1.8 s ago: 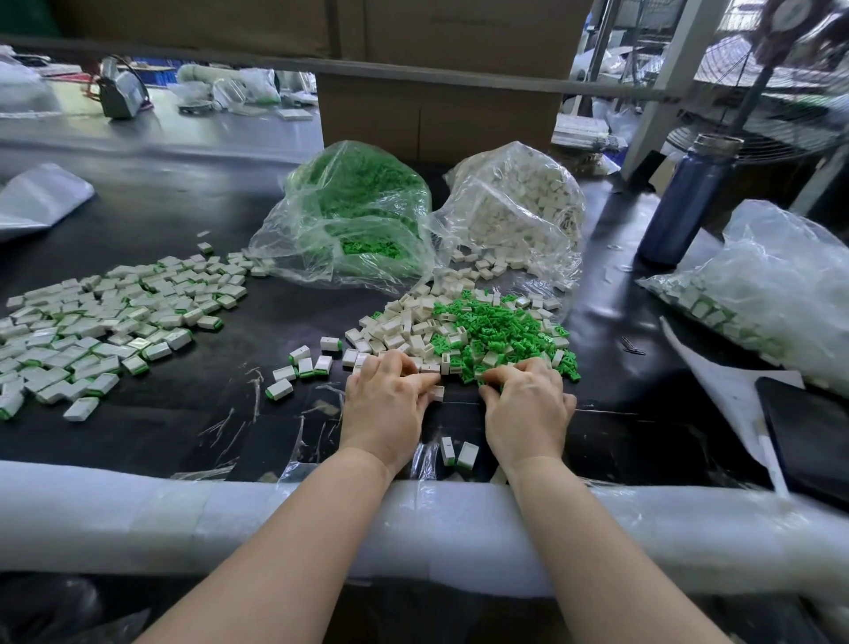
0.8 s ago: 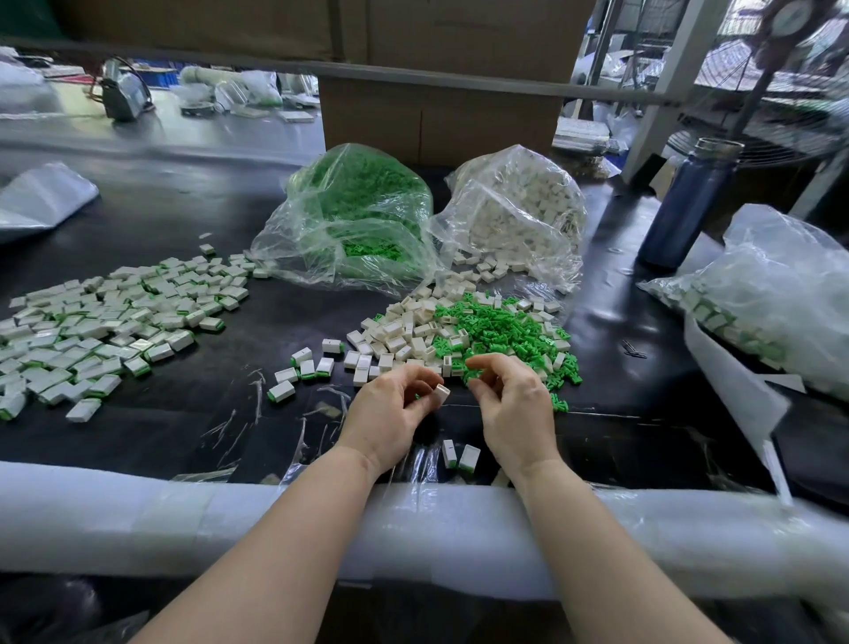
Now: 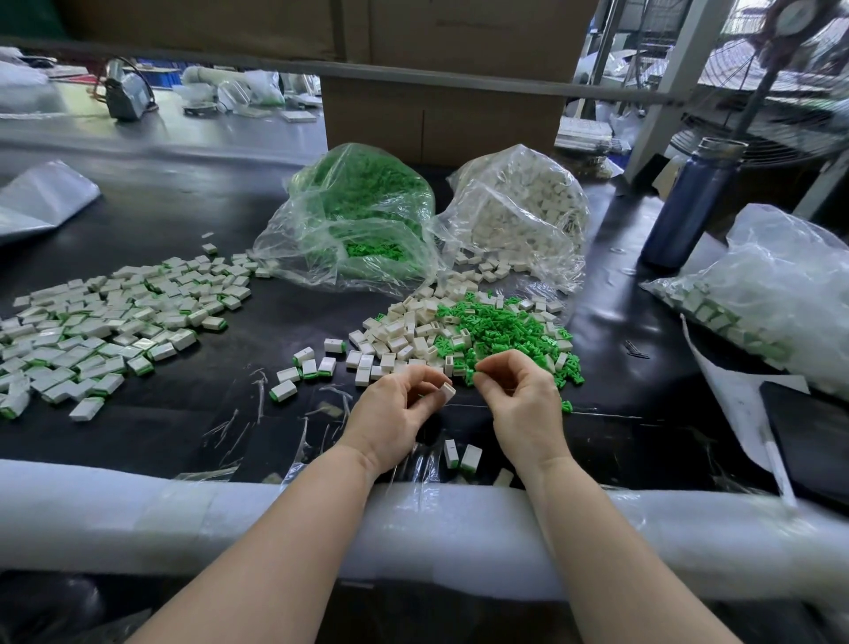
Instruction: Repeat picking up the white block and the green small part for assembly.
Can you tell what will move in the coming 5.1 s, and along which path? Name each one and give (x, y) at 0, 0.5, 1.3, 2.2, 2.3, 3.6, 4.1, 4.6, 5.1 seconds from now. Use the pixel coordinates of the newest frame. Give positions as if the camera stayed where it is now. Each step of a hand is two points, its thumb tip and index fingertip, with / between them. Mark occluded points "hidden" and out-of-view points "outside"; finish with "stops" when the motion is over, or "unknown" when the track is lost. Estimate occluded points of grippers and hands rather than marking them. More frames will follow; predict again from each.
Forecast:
white block: (447, 392) (443, 394) (444, 395) (445, 413) (445, 414) (441, 399) (445, 394) stops
small green part: (471, 376) (452, 392) (450, 395) (451, 413) (451, 414) (447, 399) stops
left hand: (450, 391)/(456, 384) (444, 388)/(454, 381) (443, 389)/(453, 385) (446, 407)/(457, 406) (447, 408)/(457, 407) (439, 393)/(451, 391) (445, 391)/(454, 377) (443, 387)/(451, 390) (447, 390)/(455, 394)
right hand: (473, 372)/(474, 369) (452, 388)/(456, 387) (448, 394)/(452, 393) (451, 414)/(456, 402) (451, 413)/(456, 401) (444, 392)/(449, 407) (450, 386)/(454, 381) (450, 381)/(450, 391) (449, 382)/(451, 388)

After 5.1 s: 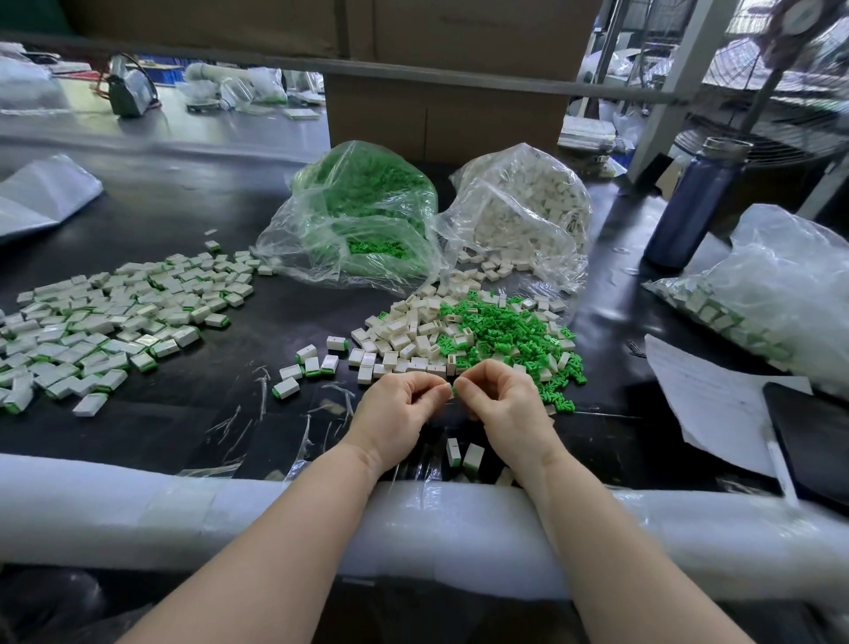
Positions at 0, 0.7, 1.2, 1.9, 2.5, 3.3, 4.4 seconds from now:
left hand: (450, 389)/(458, 393) (446, 387)/(454, 393) (448, 392)/(458, 399) (446, 384)/(456, 398) (449, 398)/(453, 417) (448, 386)/(455, 391) (454, 387)/(462, 385)

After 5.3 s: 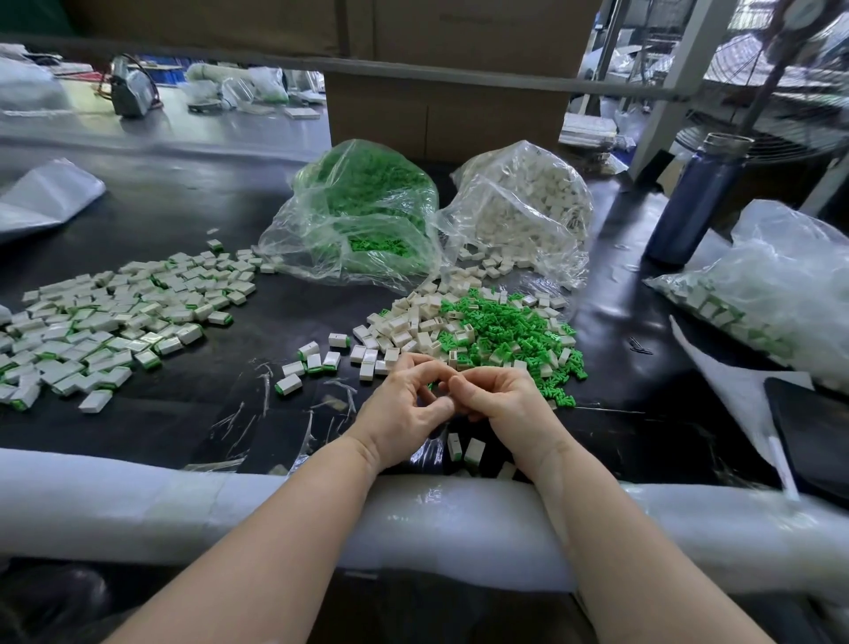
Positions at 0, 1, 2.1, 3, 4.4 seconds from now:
left hand: (454, 397)/(468, 386) (464, 395)/(470, 387) (460, 405)/(468, 395) (465, 405)/(471, 395) (333, 350)/(331, 328)
right hand: (443, 380)/(436, 388) (445, 380)/(431, 384) (447, 386)/(435, 391) (445, 388)/(436, 390) (463, 372)/(466, 379)

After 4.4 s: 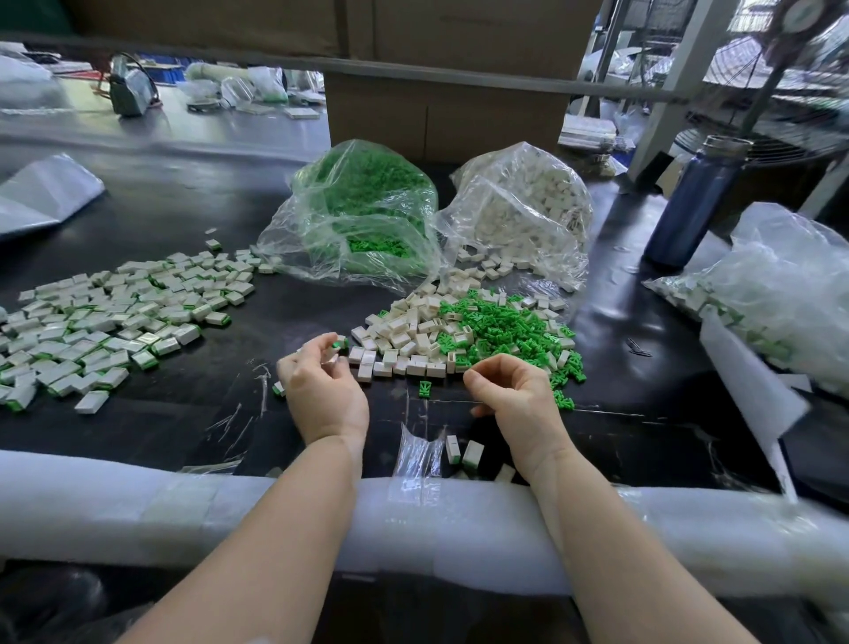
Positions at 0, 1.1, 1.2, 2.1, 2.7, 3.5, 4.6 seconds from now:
white block: hidden hidden hidden (436, 379) (449, 392) (451, 395) (448, 401)
small green part: hidden (480, 393) (480, 393) (471, 394) (468, 376) (459, 383) (455, 400)
left hand: (331, 352)/(329, 329) (438, 386)/(437, 370) (439, 387)/(437, 369) (439, 371)/(443, 362) (449, 389)/(454, 380) (452, 392)/(460, 385) (450, 395)/(458, 394)
right hand: (461, 374)/(465, 381) (501, 375)/(492, 368) (497, 374)/(491, 365) (471, 382)/(472, 381) (469, 376)/(459, 365) (458, 379)/(463, 378) (451, 395)/(457, 385)

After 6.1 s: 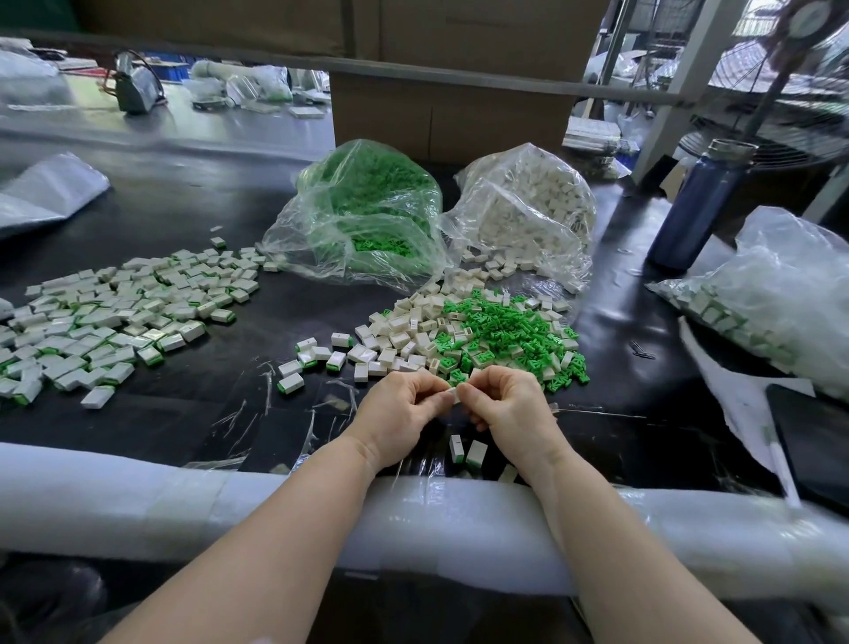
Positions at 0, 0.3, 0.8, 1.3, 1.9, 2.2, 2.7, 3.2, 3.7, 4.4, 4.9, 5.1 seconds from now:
white block: (452, 396) (451, 386) (444, 387) hidden hidden hidden hidden hidden hidden hidden (444, 390) (435, 372)
small green part: hidden hidden (453, 386) hidden hidden hidden hidden hidden hidden hidden (451, 388) (438, 368)
left hand: (453, 395)/(459, 401) (458, 388)/(461, 383) (449, 388)/(457, 384) (458, 401)/(471, 389) (462, 407)/(472, 399) (465, 409)/(475, 401) (465, 412)/(474, 401) (466, 411)/(474, 399) (461, 407)/(468, 401) (471, 398)/(471, 392) (460, 391)/(456, 388) (439, 372)/(440, 364)
right hand: (453, 385)/(457, 396) (452, 380)/(459, 387) (455, 371)/(454, 379) (445, 382)/(438, 392) (448, 385)/(441, 401) (449, 386)/(444, 406) (449, 387)/(446, 406) (449, 388)/(446, 407) (447, 382)/(439, 400) (450, 374)/(441, 398) (454, 383)/(456, 385) (466, 367)/(468, 377)

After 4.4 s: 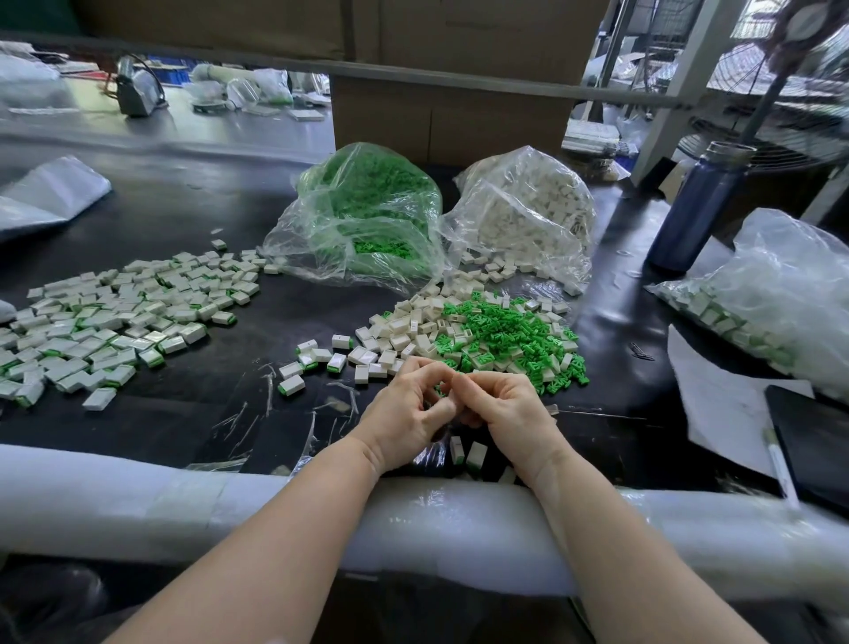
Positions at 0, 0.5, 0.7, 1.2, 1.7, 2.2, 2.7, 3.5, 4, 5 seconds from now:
white block: hidden (444, 392) (435, 374) (342, 360) (339, 347) stops
small green part: hidden (451, 389) (438, 370) hidden hidden hidden hidden hidden hidden hidden
white block: hidden hidden hidden (428, 379) (429, 379) (439, 386) (454, 388) (452, 393) (453, 406) (449, 387)
small green part: hidden hidden hidden (490, 398) (490, 398) (483, 394) (468, 379) (459, 391) (461, 405) (457, 387)
left hand: (471, 400)/(471, 393) (460, 393)/(456, 389) (439, 374)/(440, 366) (354, 359)/(328, 335) (416, 374)/(421, 357) (437, 381)/(429, 372) (454, 388)/(455, 382) (452, 389)/(460, 382) (453, 399)/(463, 394) (449, 383)/(457, 389)
right hand: (450, 375)/(441, 399) (454, 385)/(456, 386) (466, 369)/(467, 379) (493, 362)/(496, 376) (505, 390)/(492, 375) (481, 384)/(484, 380) (466, 376)/(465, 371) (458, 388)/(458, 382) (458, 405)/(464, 394) (454, 382)/(458, 393)

